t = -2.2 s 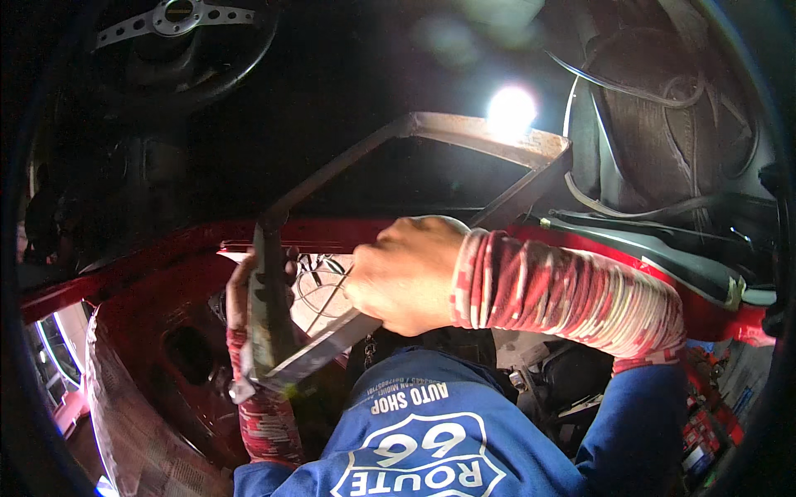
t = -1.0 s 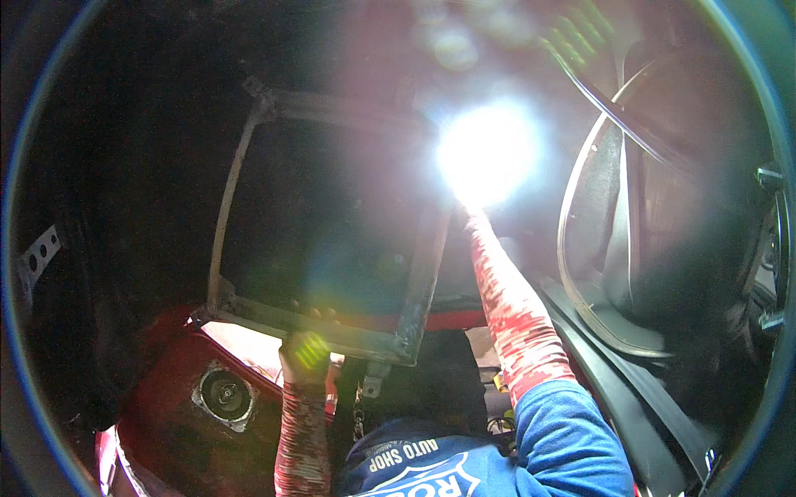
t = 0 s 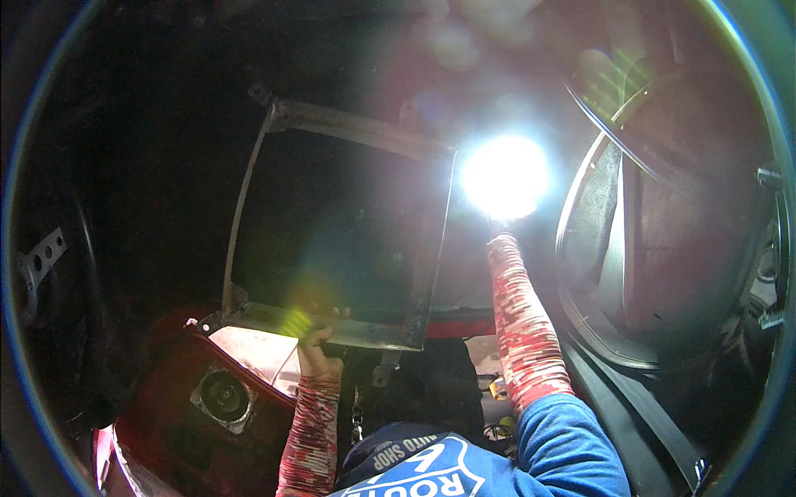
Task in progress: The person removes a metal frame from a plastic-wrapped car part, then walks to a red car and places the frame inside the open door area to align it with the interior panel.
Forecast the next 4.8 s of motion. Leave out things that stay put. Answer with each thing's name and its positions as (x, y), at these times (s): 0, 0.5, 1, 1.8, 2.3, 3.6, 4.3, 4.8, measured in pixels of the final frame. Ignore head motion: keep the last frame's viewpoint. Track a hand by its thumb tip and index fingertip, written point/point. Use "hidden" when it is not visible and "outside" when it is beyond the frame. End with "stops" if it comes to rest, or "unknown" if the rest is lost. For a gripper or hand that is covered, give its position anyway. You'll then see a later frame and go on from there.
rectangular metal frame: (342, 230) (338, 229) (318, 247) (306, 271) (306, 271) (306, 271) (303, 266) (316, 258)
handheld LED work light: (505, 180) (529, 184) (495, 200) (183, 339) (185, 402) (150, 386) (178, 350) (186, 370)
left hand: (327, 334)/(319, 305) (331, 335)/(327, 315) (353, 330)/(340, 313) (289, 356)/(316, 346) (185, 409)/(217, 390) (171, 420)/(166, 408) (190, 384)/(197, 375) (188, 397)/(181, 386)
right hand: (483, 173)/(504, 155) (538, 162)/(543, 144) (543, 225)/(550, 205) (144, 459)/(150, 435) (190, 451)/(186, 429) (412, 344)/(421, 329) (365, 350)/(357, 324) (380, 345)/(375, 331)

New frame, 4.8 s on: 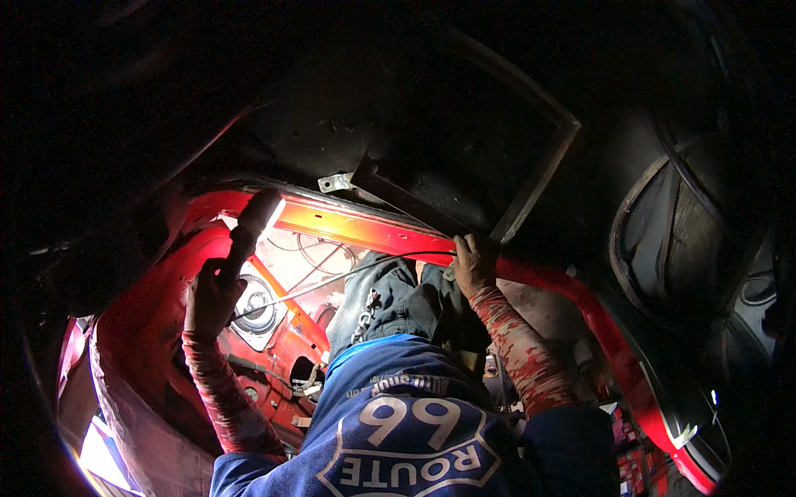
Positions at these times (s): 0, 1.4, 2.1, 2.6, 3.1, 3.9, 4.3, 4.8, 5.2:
rectangular metal frame: (470, 143) (467, 132) (515, 133) (593, 113) (610, 102) (570, 94) (535, 86) (535, 80) (542, 85)
handheld LED work light: (245, 239) (304, 122) (325, 140) (326, 115) stops
left hand: (234, 275)/(229, 259) (296, 160)/(297, 156) (314, 168)/(301, 162) (381, 125)/(365, 104) (510, 77)/(496, 34) (490, 79)/(477, 95) (456, 83)/(446, 105) stops
right hand: (457, 256)/(458, 240) (448, 237)/(458, 220) (555, 246)/(565, 212) (646, 206)/(672, 190) (671, 173)/(692, 161) (659, 88)/(660, 59) (586, 53)/(583, 27) (590, 112)/(613, 132) (599, 144)/(603, 155)

